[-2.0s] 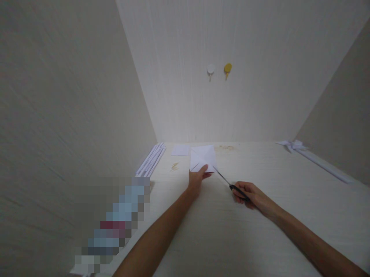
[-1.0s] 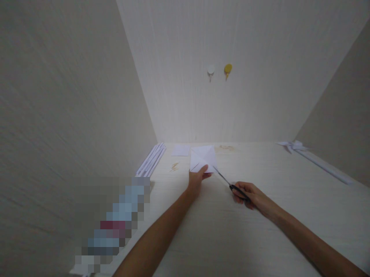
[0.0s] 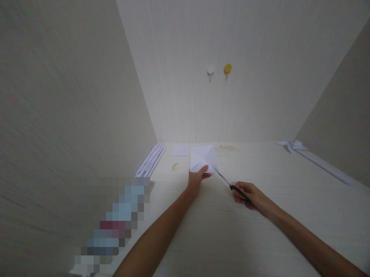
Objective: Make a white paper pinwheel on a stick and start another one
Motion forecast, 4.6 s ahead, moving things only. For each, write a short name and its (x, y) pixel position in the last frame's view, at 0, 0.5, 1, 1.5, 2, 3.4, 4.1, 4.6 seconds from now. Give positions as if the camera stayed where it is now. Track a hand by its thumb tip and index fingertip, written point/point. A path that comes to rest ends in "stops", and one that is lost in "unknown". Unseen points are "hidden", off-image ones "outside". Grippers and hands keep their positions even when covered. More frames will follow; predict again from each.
left hand: (208, 166)/(203, 162) (208, 166)/(204, 164) (208, 166)/(205, 166) (208, 166)/(205, 168) (207, 166)/(204, 166) (207, 166)/(205, 166) (211, 168)/(211, 169) (213, 170)/(216, 173)

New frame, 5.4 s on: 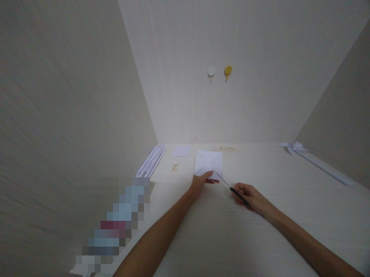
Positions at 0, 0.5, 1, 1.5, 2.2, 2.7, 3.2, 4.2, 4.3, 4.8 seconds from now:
creased white paper square with diagonal slits: (209, 164) (209, 165) (208, 165) (211, 165) (212, 167) (212, 167) (212, 166) (212, 166) (208, 164) (222, 172)
black-handled scissors: (231, 189) (231, 188) (231, 188) (231, 188) (231, 188) (231, 188) (231, 188) (230, 188) (230, 188) (249, 173)
left hand: (214, 172)/(216, 175) (214, 171)/(216, 174) (213, 172)/(215, 175) (214, 173)/(217, 178) (217, 174)/(219, 180) (217, 174)/(219, 180) (217, 174)/(219, 180) (216, 173)/(218, 179) (213, 170)/(215, 173) (226, 183)/(225, 187)
right hand: (230, 192)/(238, 198) (231, 192)/(238, 198) (231, 192)/(239, 197) (231, 191)/(238, 197) (231, 191)/(238, 197) (232, 190)/(237, 197) (232, 190)/(238, 197) (230, 193)/(238, 197) (230, 195)/(239, 197) (238, 180)/(241, 179)

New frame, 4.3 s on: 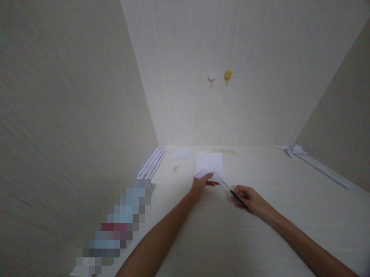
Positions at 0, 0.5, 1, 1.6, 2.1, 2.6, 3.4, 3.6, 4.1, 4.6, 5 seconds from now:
creased white paper square with diagonal slits: (209, 166) (222, 175) (229, 183) (225, 183) (222, 181) (213, 174) (214, 174) (215, 175) (216, 176) stops
black-handled scissors: (231, 191) (250, 176) (251, 177) (244, 180) (245, 178) (247, 178) (246, 178) (246, 178) (244, 179) stops
left hand: (214, 173)/(215, 176) (226, 186)/(226, 189) (219, 176)/(222, 180) (225, 181)/(223, 179) (225, 182)/(220, 176) (215, 173)/(211, 169) (217, 174)/(212, 170) (218, 175)/(213, 171) (219, 177)/(216, 171) stops
right hand: (230, 198)/(239, 199) (238, 183)/(241, 181) (238, 183)/(243, 182) (233, 188)/(243, 189) (235, 186)/(241, 186) (236, 186)/(239, 183) (235, 186)/(239, 185) stops

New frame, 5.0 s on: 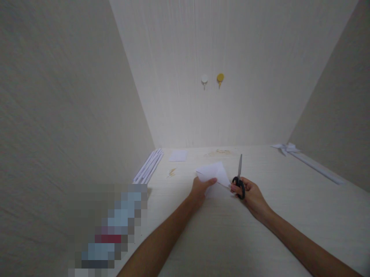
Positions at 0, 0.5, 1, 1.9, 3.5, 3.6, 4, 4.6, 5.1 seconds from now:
creased white paper square with diagonal slits: (214, 178) (215, 179) (215, 179) (223, 174) (215, 177) (215, 177) (220, 176) (215, 177) (197, 169)
black-handled scissors: (239, 178) (239, 179) (239, 180) (248, 175) (236, 180) (237, 180) (241, 178) (240, 179) (231, 181)
right hand: (230, 186)/(233, 186) (229, 187)/(234, 186) (229, 186)/(234, 187) (235, 180)/(240, 181) (227, 187)/(232, 188) (227, 187)/(233, 188) (230, 185)/(237, 186) (229, 186)/(236, 188) (229, 188)/(232, 191)

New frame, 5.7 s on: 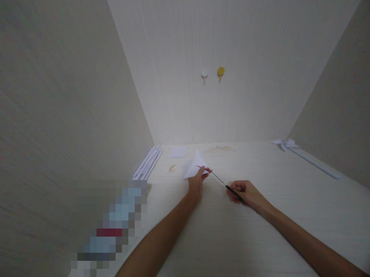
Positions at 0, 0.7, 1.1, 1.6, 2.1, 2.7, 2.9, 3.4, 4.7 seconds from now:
creased white paper square with diagonal slits: (196, 165) (196, 166) (197, 166) (197, 166) (197, 165) (197, 166) (198, 166) (205, 167) (224, 177)
black-handled scissors: (227, 186) (227, 187) (227, 187) (227, 186) (227, 186) (227, 187) (227, 187) (231, 176) (249, 167)
left hand: (204, 166)/(204, 167) (205, 167)/(205, 167) (205, 167)/(204, 167) (205, 167)/(205, 168) (205, 167)/(204, 167) (206, 167)/(205, 167) (205, 167)/(205, 167) (214, 172)/(214, 174) (228, 186)/(224, 175)
right hand: (225, 191)/(231, 196) (224, 192)/(233, 196) (224, 192)/(232, 195) (224, 192)/(233, 195) (224, 192)/(232, 195) (224, 192)/(234, 195) (224, 192)/(234, 195) (227, 185)/(231, 185) (240, 174)/(243, 172)

